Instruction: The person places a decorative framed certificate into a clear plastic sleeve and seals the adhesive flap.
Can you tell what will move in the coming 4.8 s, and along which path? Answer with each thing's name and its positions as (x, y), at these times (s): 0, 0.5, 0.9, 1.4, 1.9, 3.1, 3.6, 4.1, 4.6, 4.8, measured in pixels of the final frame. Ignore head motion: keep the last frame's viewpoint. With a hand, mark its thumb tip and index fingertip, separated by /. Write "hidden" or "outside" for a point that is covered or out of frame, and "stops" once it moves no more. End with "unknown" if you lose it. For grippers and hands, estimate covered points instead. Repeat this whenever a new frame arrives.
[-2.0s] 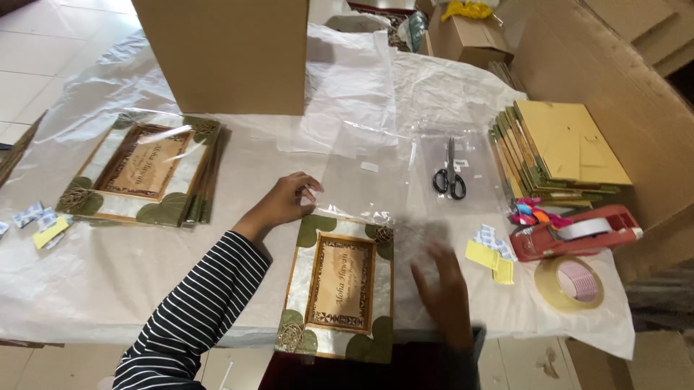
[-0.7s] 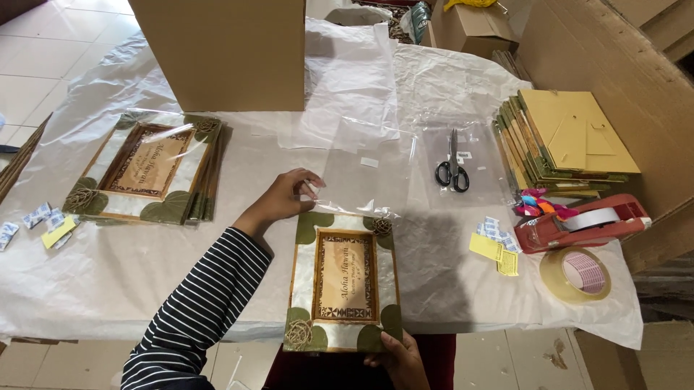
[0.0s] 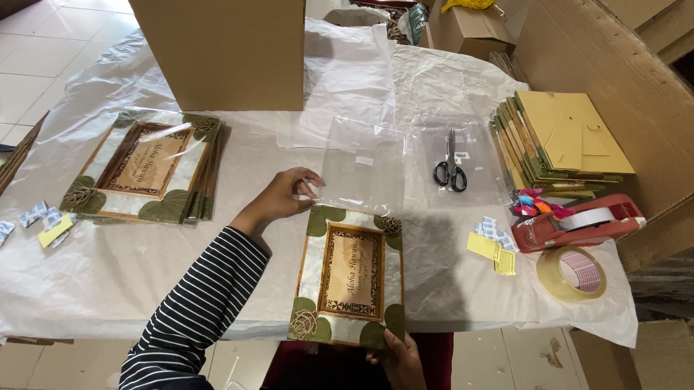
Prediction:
decorative picture frame with green leaf corners: (351, 273) (351, 272) (352, 271) (351, 270) (348, 272) (345, 222) (332, 220) (354, 179) (359, 181) (361, 183)
clear plastic sleeve with barcode label: (363, 165) (363, 165) (364, 167) (364, 166) (361, 168) (333, 99) (322, 76) (355, 4) (366, 23) (368, 31)
left hand: (314, 202)/(322, 185) (312, 204)/(321, 187) (314, 203)/(320, 190) (316, 207)/(320, 189) (315, 201)/(317, 178) (298, 163)/(302, 162) (282, 152)/(279, 143) (309, 119)/(300, 105) (309, 135)/(305, 122) (315, 136)/(308, 124)
right hand: (387, 332)/(377, 331) (388, 331)/(377, 330) (386, 332)/(376, 329) (382, 333)/(373, 328) (380, 334)/(370, 332) (382, 281)/(378, 266) (383, 229)/(387, 210) (435, 107)/(428, 102) (432, 117)/(423, 121) (433, 122)/(424, 127)

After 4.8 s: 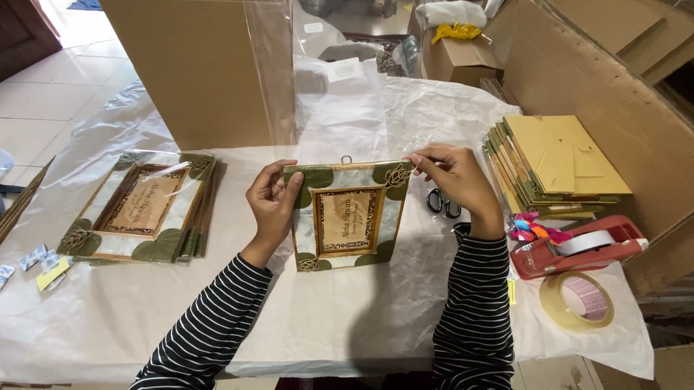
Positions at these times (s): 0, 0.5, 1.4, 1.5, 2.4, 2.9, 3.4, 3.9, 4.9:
clear plastic sleeve with barcode label: (344, 76) (347, 80) (350, 84) (352, 84) (352, 85) (348, 88) (339, 94) stops
left hand: (299, 175)/(292, 163) (301, 178)/(294, 166) (302, 179)/(296, 166) (302, 179)/(296, 166) (302, 176)/(296, 163) (303, 179)/(299, 168) (302, 183)/(297, 170) (303, 183)/(301, 172) (300, 183)/(306, 169)
right hand: (413, 157)/(405, 162) (418, 161)/(408, 166) (420, 161)/(418, 168) (420, 161)/(419, 168) (424, 167)/(420, 168) (418, 162)/(402, 152) (396, 171)/(387, 161) (393, 180)/(383, 171) (402, 182)/(381, 167)

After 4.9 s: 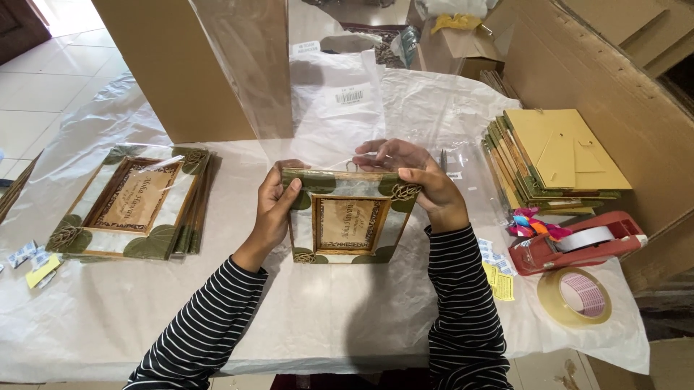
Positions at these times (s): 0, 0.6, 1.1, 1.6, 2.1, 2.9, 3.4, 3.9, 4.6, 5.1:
decorative picture frame with green leaf corners: (348, 220) (347, 219) (348, 217) (348, 217) (346, 215) (339, 205) stops
clear plastic sleeve with barcode label: (333, 88) (331, 87) (336, 83) (346, 82) (342, 80) (308, 75) (308, 74) (307, 72) (307, 70) (312, 69)
left hand: (296, 177)/(303, 163) (295, 176)/(302, 161) (297, 174)/(302, 161) (301, 176)/(304, 163) (303, 170)/(307, 160) (290, 168)/(292, 175) (291, 170)/(292, 174) (290, 172)/(291, 177) (291, 170)/(293, 178) (297, 175)/(296, 174)
right hand: (402, 177)/(380, 162) (406, 175)/(380, 159) (411, 160)/(403, 156) (423, 161)/(422, 160) (405, 182)/(421, 127) (362, 161)/(372, 143) (363, 168)/(369, 137) (351, 167)/(371, 129) (377, 155)/(384, 149) (396, 145)/(396, 146)

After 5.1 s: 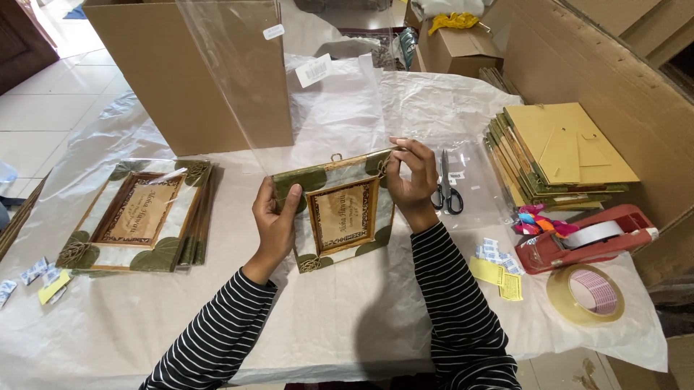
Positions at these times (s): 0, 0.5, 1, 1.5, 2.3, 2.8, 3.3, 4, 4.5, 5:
clear plastic sleeve with barcode label: (306, 79) (303, 80) (310, 81) (323, 81) (311, 82) (317, 83) (313, 81) (318, 87) stops
right hand: (393, 150)/(393, 151) (395, 151)/(399, 152) (403, 131)/(400, 132) (406, 138)/(404, 143) (408, 133)/(407, 141) (408, 137)/(406, 145) (402, 146)/(407, 133) (408, 151)/(413, 136) (407, 155)/(417, 139) (407, 159)/(414, 156)

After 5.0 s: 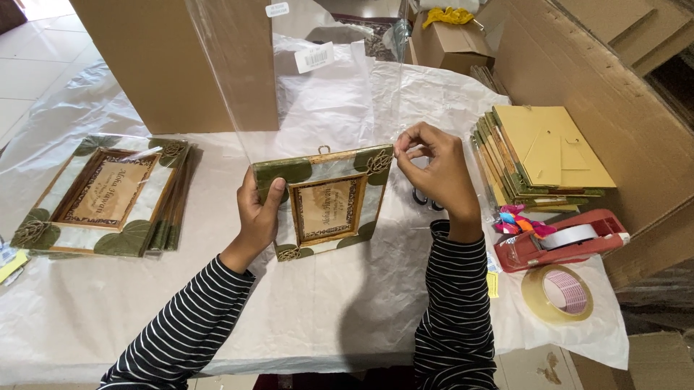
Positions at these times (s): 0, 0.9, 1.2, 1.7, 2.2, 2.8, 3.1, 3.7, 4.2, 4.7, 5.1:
clear plastic sleeve with barcode label: (308, 69) (315, 73) (320, 75) (330, 82) (328, 82) (309, 65) (308, 64) (302, 66) (303, 64) (323, 67) (321, 65)
left hand: (281, 178)/(284, 169) (279, 174)/(283, 171) (284, 175)/(286, 173) (286, 179)/(289, 172) (284, 177)/(290, 167) (268, 172)/(275, 167) (269, 174)/(273, 169) (268, 173)/(272, 169) (271, 175)/(275, 170) (275, 173)/(280, 168) (277, 172)/(282, 166)
right hand: (395, 151)/(402, 148) (392, 141)/(396, 137) (400, 140)/(405, 140) (407, 153)/(419, 149) (405, 162)/(403, 166) (363, 172)/(386, 147) (364, 160)/(386, 142) (368, 146)/(372, 136) (388, 136)/(378, 130) (397, 146)/(391, 141) (393, 153)/(392, 140)

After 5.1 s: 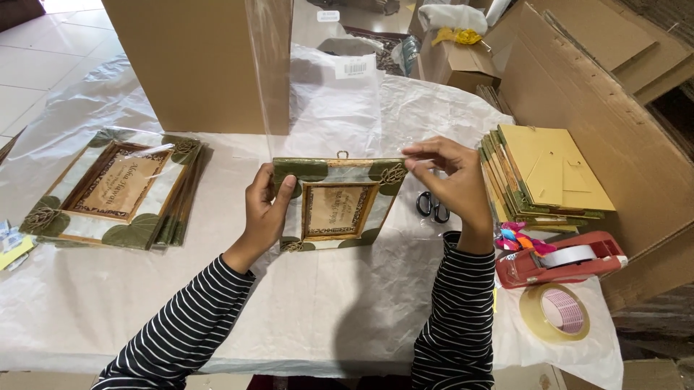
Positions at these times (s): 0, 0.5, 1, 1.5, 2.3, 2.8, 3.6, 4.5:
clear plastic sleeve with barcode label: (343, 75) (343, 78) (344, 78) (347, 81) (345, 82) (350, 84) (346, 85) (344, 90)
left hand: (292, 174)/(297, 167) (285, 177)/(284, 155) (286, 178)/(284, 159) (288, 177)/(285, 158) (282, 173)/(284, 158) (293, 172)/(299, 172) stops
right hand: (405, 162)/(405, 150) (403, 180)/(409, 159) (414, 167)/(415, 159) stops

